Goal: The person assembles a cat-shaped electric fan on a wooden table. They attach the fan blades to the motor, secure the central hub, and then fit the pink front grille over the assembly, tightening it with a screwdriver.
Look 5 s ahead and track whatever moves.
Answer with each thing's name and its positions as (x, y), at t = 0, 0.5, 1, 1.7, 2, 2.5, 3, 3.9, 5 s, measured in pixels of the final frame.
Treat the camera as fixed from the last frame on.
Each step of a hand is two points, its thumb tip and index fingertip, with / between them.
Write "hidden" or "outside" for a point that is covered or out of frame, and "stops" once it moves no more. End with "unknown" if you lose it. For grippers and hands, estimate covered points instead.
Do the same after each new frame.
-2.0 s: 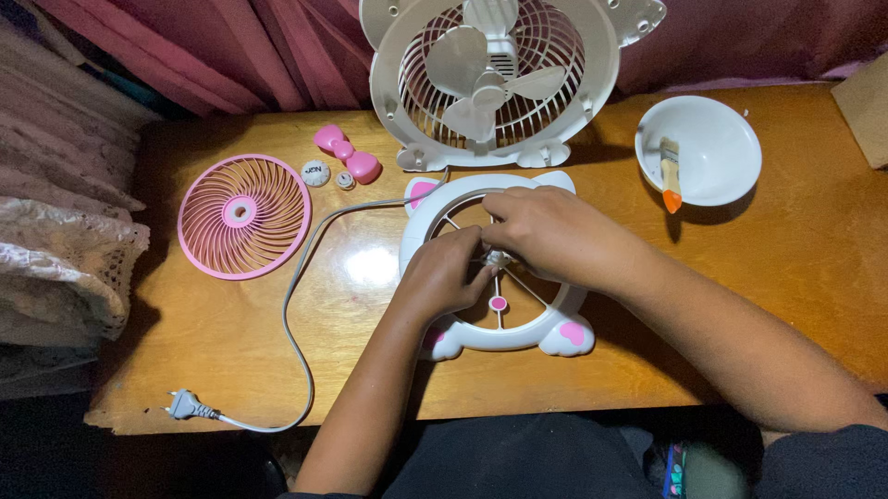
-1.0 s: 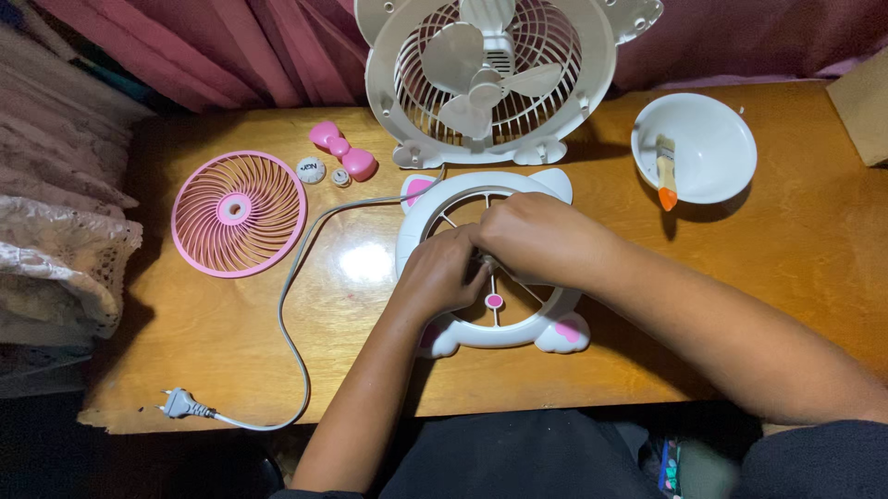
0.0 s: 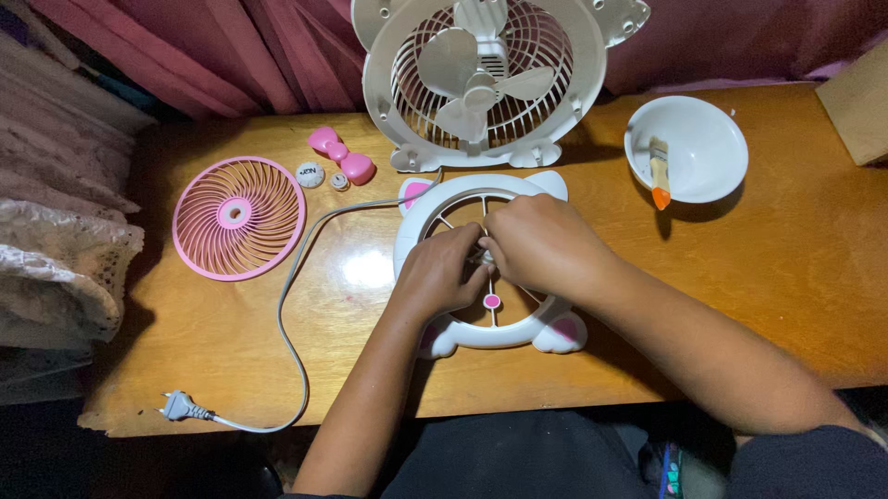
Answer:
pink round fan grille: (239, 218) (239, 218) (239, 218) (239, 218) (239, 218) (239, 218) (239, 218) (239, 218) (218, 208)
red-handled screwdriver: hidden (550, 207) (539, 211) (538, 212) (537, 214) (535, 216) (504, 221) (441, 231) (347, 229)
left hand: (487, 269)/(478, 242) (495, 263)/(487, 246) (494, 260)/(484, 246) (489, 262)/(482, 239) (491, 261)/(484, 244) (492, 262)/(484, 244) (478, 250)/(480, 236) (366, 248)/(365, 225) (253, 223)/(163, 184)
right hand: (489, 246)/(507, 243) (553, 204)/(554, 204) (544, 210)/(539, 216) (548, 210)/(540, 217) (549, 212)/(541, 218) (545, 215)/(537, 219) (542, 216)/(540, 214) (424, 260)/(454, 254) (339, 259)/(366, 246)

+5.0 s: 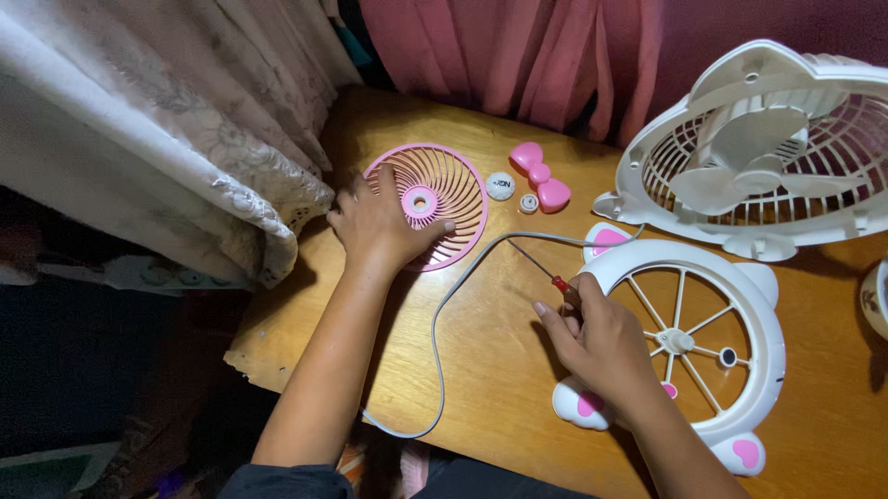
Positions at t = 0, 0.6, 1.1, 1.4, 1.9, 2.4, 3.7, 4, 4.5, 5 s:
pink round fan grille: (422, 207) (433, 204) (520, 238) (642, 332) (694, 358) stops
red-handled screwdriver: (556, 281) (558, 279) (694, 287) (839, 317) (827, 346) (782, 348) (736, 381) (714, 385) (722, 377) (724, 376)
left hand: (448, 232)/(383, 166) (407, 189)/(361, 136) (454, 216)/(448, 204) (586, 270)/(587, 253) (684, 304)/(671, 269) (680, 313)/(671, 274) (667, 285)/(671, 285) (670, 294)/(674, 292) (678, 325)/(682, 309) (667, 301)/(676, 287)
right hand: (538, 309)/(570, 307) (539, 308)/(572, 310) (635, 299)/(669, 297) (748, 331)/(788, 329) (761, 353)/(802, 352) (757, 356)/(798, 366) (721, 390)/(729, 373) (709, 399)/(724, 384) (710, 391)/(721, 373) (704, 390)/(713, 370)

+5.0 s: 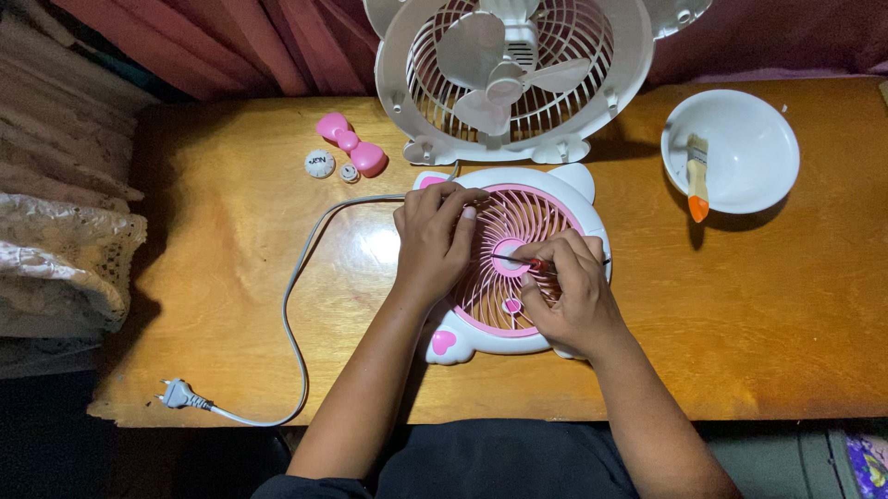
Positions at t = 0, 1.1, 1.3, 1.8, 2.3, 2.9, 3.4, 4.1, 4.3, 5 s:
pink round fan grille: (512, 259) (512, 261) (513, 261) (513, 262) (516, 262) (519, 267) (516, 268) (514, 262) (513, 261) (432, 240)
red-handled screwdriver: (534, 263) (558, 244) (557, 240) (584, 226) (567, 229) (569, 237) (576, 236) (604, 221) (604, 220) (583, 229)
left hand: (472, 212)/(480, 196) (478, 237)/(485, 213) (478, 235)/(483, 213) (481, 234)/(484, 207) (487, 238)/(496, 207) (469, 224)/(485, 215) (474, 226)/(487, 213) (466, 229)/(484, 206) (466, 228)/(482, 206) (368, 223)/(377, 203)
right hand: (523, 282)/(523, 261) (548, 264)/(554, 240) (548, 261)/(557, 236) (561, 247)/(587, 224) (549, 249)/(570, 223) (551, 249)/(568, 232) (557, 246)/(574, 233) (574, 231)/(590, 222) (574, 232)/(591, 225) (594, 232)/(586, 239)

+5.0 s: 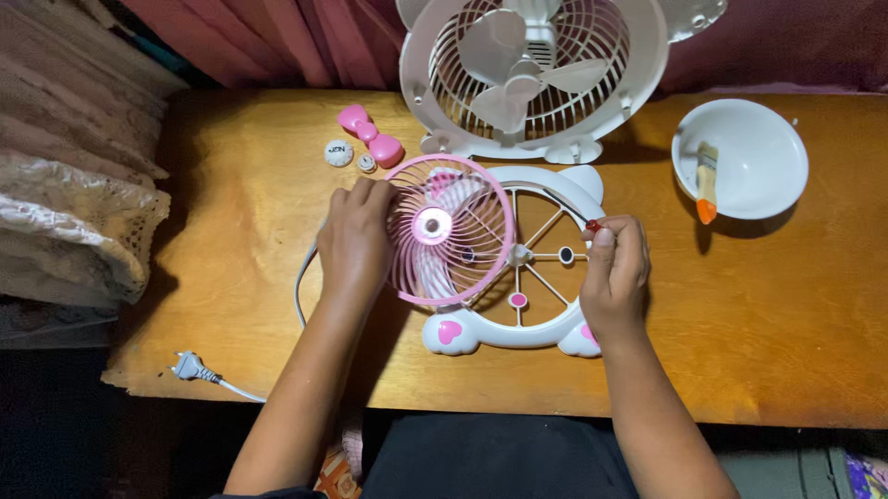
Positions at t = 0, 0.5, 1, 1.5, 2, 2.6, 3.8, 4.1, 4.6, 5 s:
pink round fan grille: (444, 230) (429, 235) (414, 232) stops
red-handled screwdriver: (591, 226) (577, 226) (583, 241) (562, 247) (540, 246) (532, 248) (533, 251) (530, 251) (533, 251) (536, 239)
left hand: (383, 210)/(392, 191) (379, 218)/(381, 199) (502, 270)/(512, 242) (495, 271)/(512, 245) (500, 266)/(513, 246) (501, 288)/(515, 237) (503, 276)/(507, 244) (508, 260)/(508, 243) (506, 260)/(506, 243) (509, 273)/(497, 233)
right hand: (602, 229)/(594, 236) (577, 237)/(585, 223) (570, 246)/(577, 240) (559, 247)/(567, 239) (566, 258)/(551, 234) (555, 247)/(552, 239) (571, 258)/(565, 248) (571, 265)/(571, 258) (552, 245)/(571, 255) (572, 257)/(556, 232)

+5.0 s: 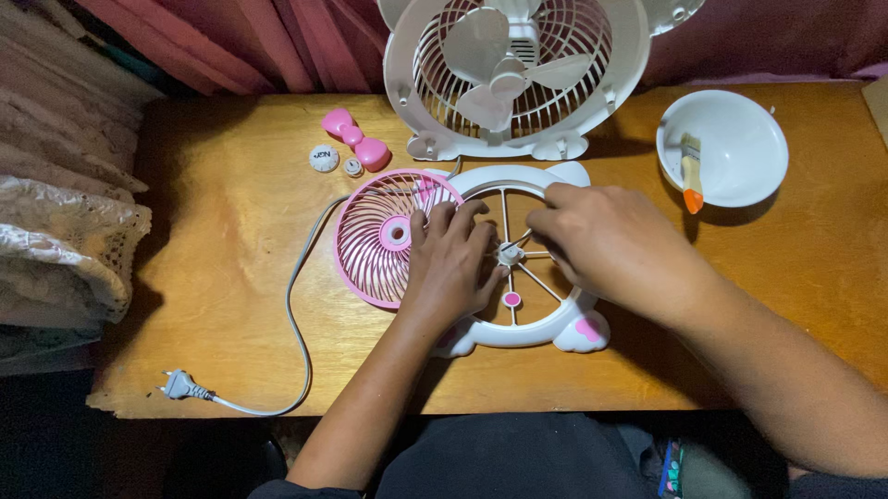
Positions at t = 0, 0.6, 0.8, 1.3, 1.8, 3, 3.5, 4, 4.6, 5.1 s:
red-handled screwdriver: (527, 237) hidden hidden hidden hidden hidden hidden (555, 228) (542, 233) (545, 226)
left hand: (501, 273)/(487, 233) (502, 274)/(481, 248) (500, 277)/(480, 244) (496, 280)/(478, 249) (497, 276)/(478, 257) (498, 272)/(482, 253) (498, 274)/(490, 240) (506, 278)/(490, 248) (503, 276)/(488, 252) (481, 244)/(486, 231)
right hand: (563, 253)/(546, 229) (538, 249)/(511, 235) (521, 250)/(505, 237) (515, 248)/(512, 241) (516, 252)/(516, 247) (518, 251)/(516, 243) (509, 261)/(513, 248) (544, 258)/(553, 235) (514, 261)/(541, 250) (518, 255)/(537, 240)

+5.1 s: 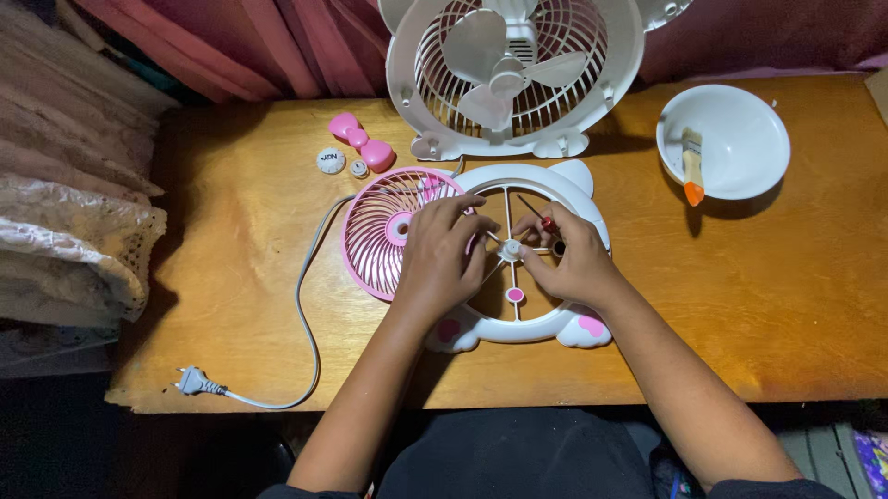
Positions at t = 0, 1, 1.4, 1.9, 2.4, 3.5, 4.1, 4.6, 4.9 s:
pink round fan grille: (408, 233) (449, 228) (458, 248) (493, 240) (516, 240) (523, 254) (515, 254) stops
red-handled screwdriver: (545, 222) (552, 183) (558, 197) (620, 191) (628, 202) (607, 222) (590, 226) (579, 224) (579, 219)
left hand: (482, 240)/(486, 227) (386, 203)/(371, 193) (428, 229)/(421, 210) (446, 222)/(425, 197) (480, 226)/(449, 196) (479, 245)/(457, 220) (467, 242)/(449, 218) stops
right hand: (518, 250)/(537, 236) (518, 211)/(547, 213) (511, 230)/(545, 218) (567, 224)/(601, 213) (565, 230)/(606, 221) (568, 236)/(598, 225) (556, 236)/(588, 226) (549, 237)/(581, 227) (544, 233)/(581, 228)

